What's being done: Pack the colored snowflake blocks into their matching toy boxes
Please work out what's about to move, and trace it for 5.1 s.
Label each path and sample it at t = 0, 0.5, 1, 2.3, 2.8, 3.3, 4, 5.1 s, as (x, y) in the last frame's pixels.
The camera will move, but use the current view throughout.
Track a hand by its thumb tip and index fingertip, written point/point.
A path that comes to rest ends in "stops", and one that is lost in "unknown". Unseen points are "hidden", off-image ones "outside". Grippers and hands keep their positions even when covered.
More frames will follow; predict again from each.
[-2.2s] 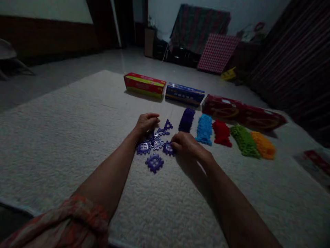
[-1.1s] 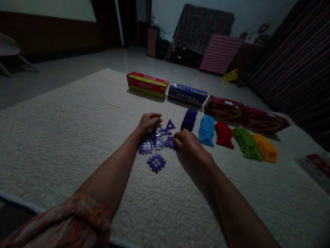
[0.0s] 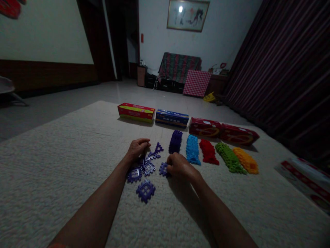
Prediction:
purple square snowflake block: (148, 169) (148, 169) (148, 169) (148, 167) (150, 162) (174, 161) (174, 159) (171, 152)
right hand: (170, 168)/(168, 169) (171, 169)/(166, 167) (167, 177)/(167, 171) (154, 170)/(145, 164) (153, 165)/(147, 164) (179, 162)/(167, 151) (177, 157)/(169, 154) (172, 151)/(167, 145)

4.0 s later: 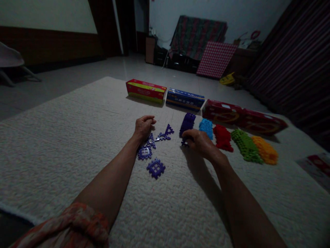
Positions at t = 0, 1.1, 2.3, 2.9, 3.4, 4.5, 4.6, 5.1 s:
purple square snowflake block: (185, 142) (182, 135) hidden hidden hidden hidden hidden hidden
purple square snowflake block: (156, 168) (156, 168) (177, 151) (184, 137) (183, 137) hidden hidden hidden
purple square snowflake block: (144, 152) (144, 152) (144, 152) (144, 152) (144, 152) (147, 157) (149, 156) (160, 158)
right hand: (188, 139)/(180, 137) (184, 134)/(179, 127) (182, 148)/(176, 149) (189, 133)/(183, 132) (188, 134)/(183, 132) (153, 162)/(149, 164) (154, 162)/(152, 166) (171, 158)/(166, 160)

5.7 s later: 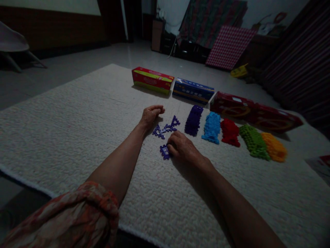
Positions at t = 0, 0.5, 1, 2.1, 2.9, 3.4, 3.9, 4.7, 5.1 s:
purple square snowflake block: (166, 152) (173, 143) (190, 131) hidden hidden hidden hidden hidden hidden
purple triangular snowflake block: (175, 121) (175, 121) (175, 121) (175, 121) (175, 126) (186, 140) (192, 144) (190, 143) (189, 144)
purple triangular snowflake block: (169, 129) (169, 129) (169, 129) (169, 129) hidden hidden (195, 155) (189, 152) (189, 152)
purple triangular snowflake block: (158, 132) (158, 132) (158, 132) (159, 132) (165, 143) (183, 165) (187, 166) stops
left hand: (161, 111)/(163, 107) (161, 111)/(163, 107) (161, 111)/(163, 108) (166, 119)/(171, 114) (169, 128)/(176, 125) (183, 141)/(189, 138) unknown
right hand: (170, 144)/(168, 146) (179, 136)/(175, 134) (196, 127)/(193, 125) (187, 130)/(181, 127) (168, 138)/(167, 131) (183, 156)/(177, 145) (203, 159)/(197, 149) (197, 145)/(196, 144) (196, 142)/(197, 146)

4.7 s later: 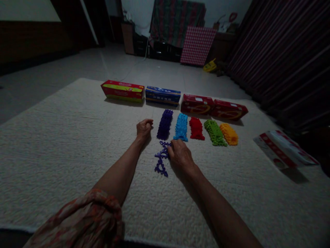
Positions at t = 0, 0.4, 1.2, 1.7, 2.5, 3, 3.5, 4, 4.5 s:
purple triangular snowflake block: (165, 145) (164, 146) (161, 137) hidden hidden hidden hidden hidden hidden
purple triangular snowflake block: (162, 154) (162, 154) (162, 154) (160, 155) (160, 139) (159, 140) hidden hidden hidden
purple triangular snowflake block: (160, 167) (160, 167) (160, 167) (160, 167) (160, 167) (160, 167) (160, 167) (159, 167) (157, 150)
right hand: (169, 146)/(169, 145) (169, 144)/(170, 147) (165, 135)/(162, 135) (166, 148)/(165, 149) (164, 138)/(163, 136) (164, 138)/(163, 134) (163, 142)/(161, 143) (162, 164)/(157, 164) (161, 150)/(158, 149)

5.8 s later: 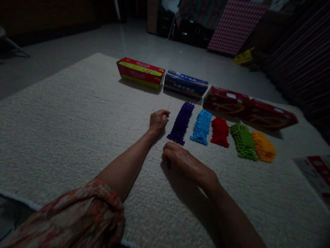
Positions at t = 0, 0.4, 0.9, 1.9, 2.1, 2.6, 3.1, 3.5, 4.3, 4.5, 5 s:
purple triangular snowflake block: (168, 163) (163, 153) (165, 155) (173, 138) (174, 138) (173, 138) hidden hidden hidden hidden hidden
left hand: (164, 116)/(171, 114) (164, 116)/(171, 114) (164, 116)/(171, 114) (164, 116)/(171, 114) (164, 116)/(171, 114) (164, 117)/(171, 114) (163, 116)/(169, 112) (162, 116)/(166, 114) (140, 82)/(144, 75) (138, 76)/(143, 69) (133, 77)/(137, 79)
right hand: (172, 160)/(167, 165) (170, 160)/(164, 163) (170, 163)/(169, 158) (178, 139)/(174, 138) (178, 139)/(174, 138) (178, 138)/(174, 134) (171, 140)/(166, 142) (188, 139)/(181, 135) (164, 101)/(159, 94) (157, 86)/(152, 78) (152, 79)/(151, 80)

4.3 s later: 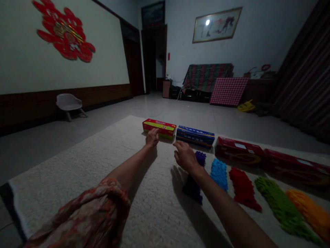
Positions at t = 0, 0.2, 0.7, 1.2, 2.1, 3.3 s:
red and yellow toy box: (159, 129) (159, 129) (157, 131) (142, 170) (166, 232) (166, 228)
left hand: (157, 136)/(161, 130) (156, 131)/(160, 126) (153, 132)/(155, 133) (134, 176)/(139, 177) (144, 215)/(154, 203) (137, 219)/(151, 200)
right hand: (177, 152)/(172, 145) (170, 139)/(166, 133) (167, 134)/(166, 134) (166, 183)/(162, 184) (201, 246)/(192, 230) outside/(191, 228)

